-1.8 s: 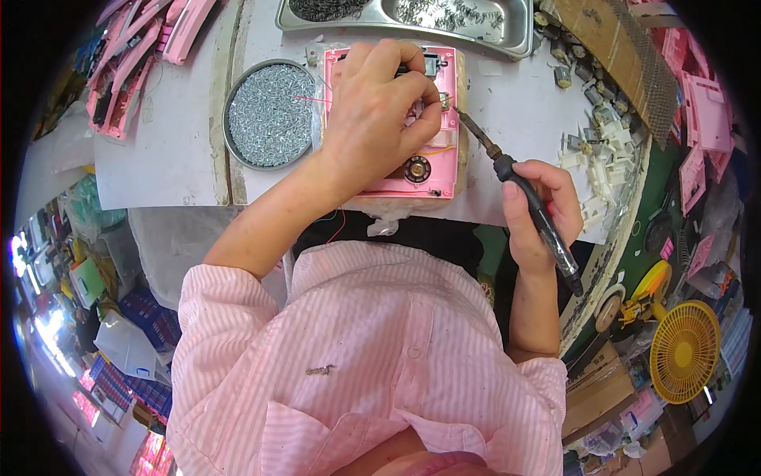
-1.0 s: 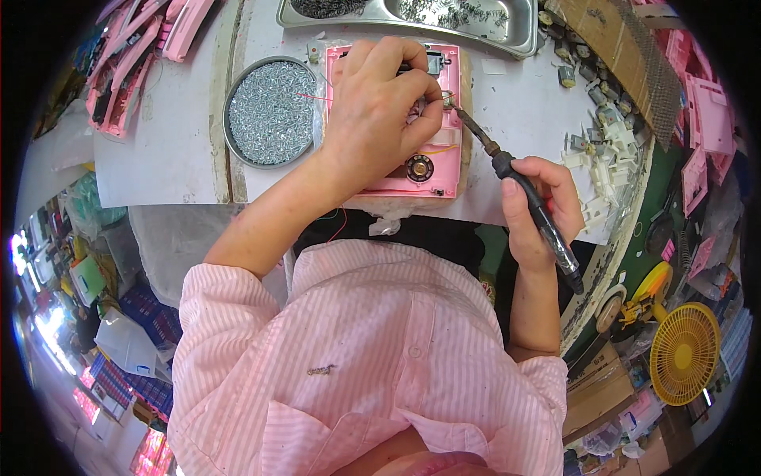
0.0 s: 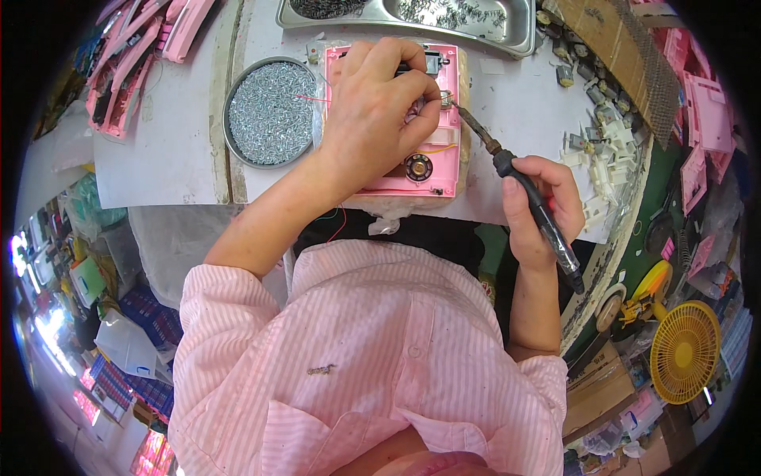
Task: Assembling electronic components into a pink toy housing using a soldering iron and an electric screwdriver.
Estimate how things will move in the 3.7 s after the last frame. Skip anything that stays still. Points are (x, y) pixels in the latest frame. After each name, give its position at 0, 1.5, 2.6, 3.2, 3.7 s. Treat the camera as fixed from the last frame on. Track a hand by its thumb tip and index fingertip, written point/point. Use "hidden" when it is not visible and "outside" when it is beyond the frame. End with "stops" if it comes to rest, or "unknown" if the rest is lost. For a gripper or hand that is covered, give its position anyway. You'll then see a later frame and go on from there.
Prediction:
black soldering iron: (523, 189) (532, 187) (527, 183) (548, 191) (536, 144)
thin red wire: (313, 98) (313, 98) (313, 98) (343, 92) (368, 89)
right hand: (501, 178)/(518, 159) (511, 176)/(527, 157) (503, 174)/(520, 156) (532, 187)/(549, 169) (509, 152)/(537, 119)

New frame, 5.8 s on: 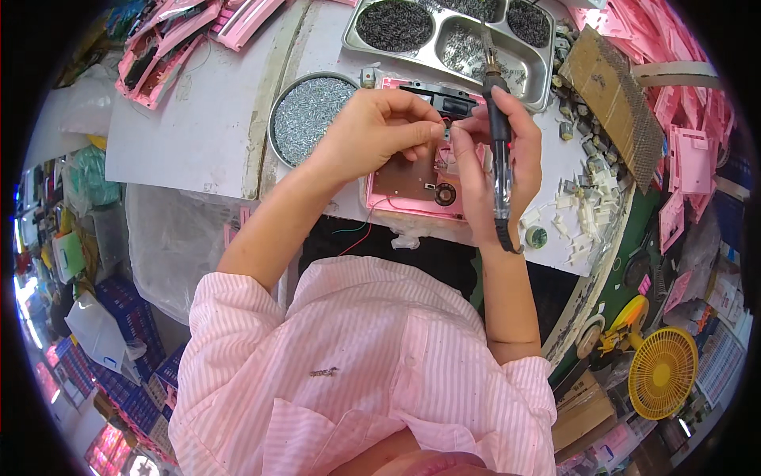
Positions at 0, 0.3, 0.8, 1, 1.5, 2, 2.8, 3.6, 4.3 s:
black soldering iron: (498, 129) (541, 161) (507, 203) (501, 198) (496, 194) (493, 195) (496, 197) (502, 200) (495, 191)
thin red wire: (442, 126) (425, 119) (439, 117) stops
left hand: (438, 131)/(436, 130) (435, 123)/(420, 116) (435, 125)/(422, 121) (435, 125)/(422, 121) (436, 124)/(423, 120) (436, 123)/(422, 117) stops
right hand: (459, 131)/(488, 93) (515, 170)/(542, 142) (484, 198)/(503, 178) (480, 196)/(497, 176) (478, 189)/(492, 171) (480, 191)/(486, 175) (480, 196)/(489, 177) (487, 195)/(497, 178) (477, 185)/(486, 166)

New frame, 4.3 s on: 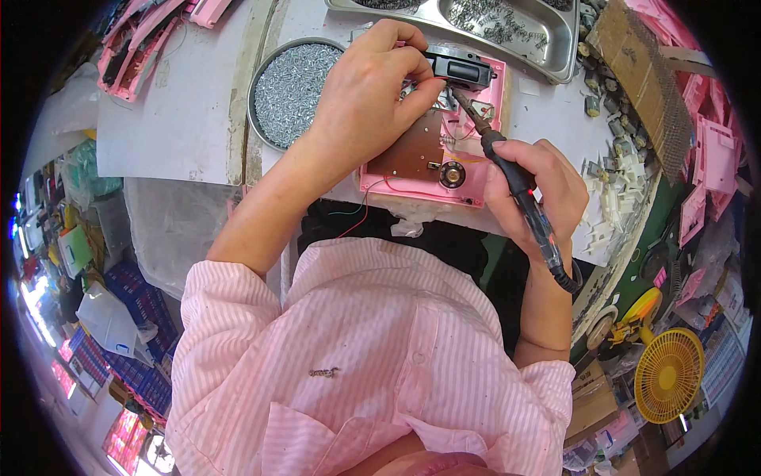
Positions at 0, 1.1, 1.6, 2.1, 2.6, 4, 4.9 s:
black soldering iron: (512, 175) (530, 190) (584, 234) (515, 155) (507, 148) (530, 230) (536, 234)
thin yellow wire: (468, 156) (468, 156) (467, 152) (466, 148) (468, 149) (439, 160) (450, 163)
left hand: (436, 86)/(419, 79) (435, 85)/(419, 79) (466, 179)/(473, 155) (451, 155)/(449, 147) (452, 154)/(448, 145) (439, 160)/(440, 152) (439, 167)/(446, 156)
right hand: (491, 166)/(503, 145) (509, 180)/(527, 158) (569, 232)/(592, 218) (484, 165)/(503, 124) (478, 156)/(498, 114) (512, 218)/(520, 201) (518, 226)/(526, 209)

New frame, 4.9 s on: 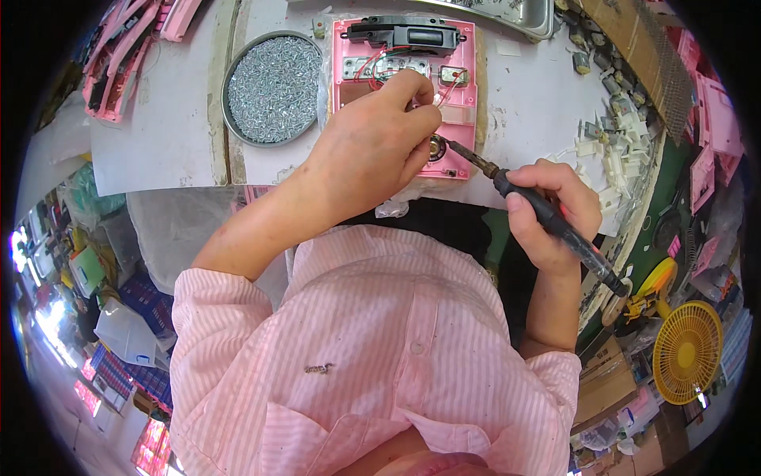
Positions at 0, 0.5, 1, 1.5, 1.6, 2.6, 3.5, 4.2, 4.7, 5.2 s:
black soldering iron: (530, 203) (546, 199) (566, 207) (642, 263) (647, 271) hidden hidden hidden hidden hidden
left hand: (419, 141)/(424, 129) (427, 141)/(428, 127) (432, 139)/(438, 132) (414, 152)/(426, 130) (417, 151)/(430, 129) (422, 151)/(426, 124) (418, 95)/(425, 81) (421, 89)/(421, 73) (414, 79)/(425, 65) (408, 103)/(430, 72)
right hand: (509, 196)/(516, 177) (520, 187)/(528, 168) (545, 195)/(555, 174) (644, 265)/(653, 256) (650, 269)/(658, 261) (450, 171)/(457, 140) (460, 80)/(480, 80) (471, 81)/(485, 88) (475, 81)/(485, 84) (478, 82)/(492, 81)

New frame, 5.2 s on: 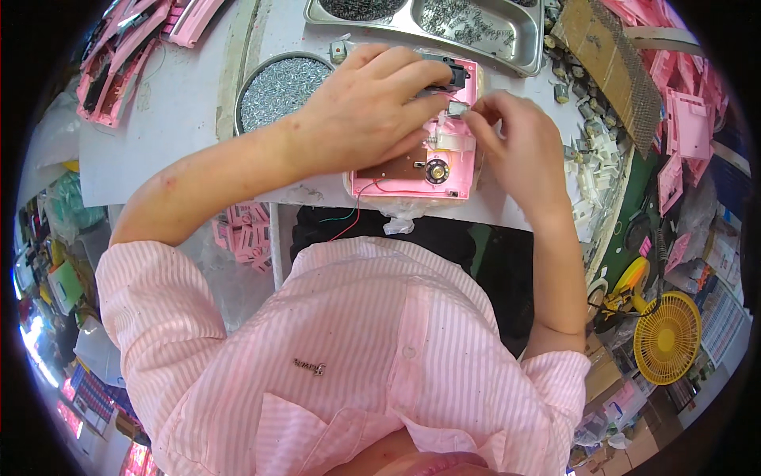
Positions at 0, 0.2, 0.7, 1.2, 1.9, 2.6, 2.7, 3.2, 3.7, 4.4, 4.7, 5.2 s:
pink plastic back cover: (690, 125) (690, 125) (690, 125) (688, 130) (679, 127) (431, 119) (422, 117) (412, 123) stops
gray electric screwdriver: hidden hidden hidden hidden hidden hidden hidden hidden hidden (661, 274) (643, 227) (650, 243)
left hand: (416, 132)/(438, 105) (432, 160)/(458, 112) (401, 184)/(445, 116) (384, 183)/(430, 124) (422, 174)/(455, 87) (398, 146)/(373, 66) (396, 147)/(366, 68) (352, 158)/(345, 114) (293, 89)/(281, 92) (427, 178)/(427, 170) (432, 173)/(429, 167) (449, 189)/(445, 177)
right hand: (475, 114)/(487, 112) (487, 111)/(484, 110) (465, 113)/(471, 116) (684, 132)/(705, 136) (694, 179)/(689, 162) (462, 167)/(481, 126) (460, 161)/(474, 120) (464, 148)/(461, 108) unknown

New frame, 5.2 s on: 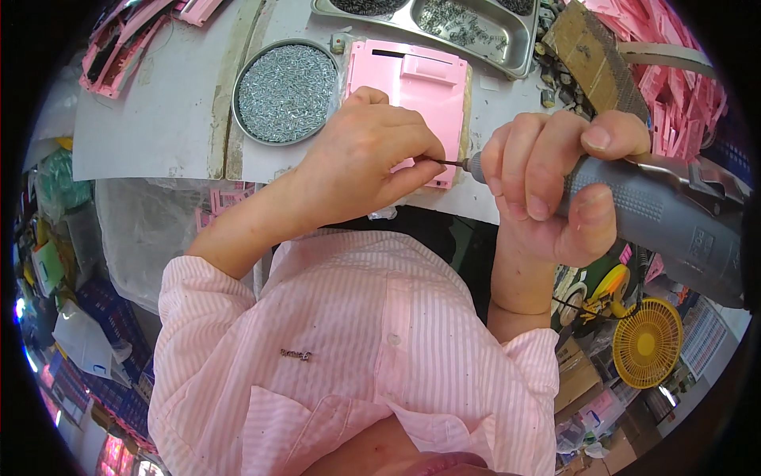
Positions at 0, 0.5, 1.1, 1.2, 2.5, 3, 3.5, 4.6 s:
gray electric screwdriver: (624, 205) (653, 259) (654, 251) (644, 239) (595, 232) (616, 202) (624, 137) (636, 170)
small silver screw: (428, 159) (545, 217) (549, 207) (531, 204) (435, 183) hidden hidden hidden
small silver screw: hidden hidden hidden hidden hidden hidden (299, 92) (467, 144)
left hand: (432, 174)/(429, 162) (468, 204)/(474, 198) (459, 222)/(470, 215) (451, 225)/(466, 218) (428, 185)/(430, 177) (438, 144)/(437, 127) (294, 89)/(282, 90) (456, 151)/(446, 142)
right hand: (606, 206)/(600, 112) (639, 248)/(650, 194) (630, 228)/(641, 175) (626, 228)/(635, 173) (527, 217)/(536, 170) (573, 187)/(584, 140) (556, 104)/(567, 70) (639, 188)/(629, 99)

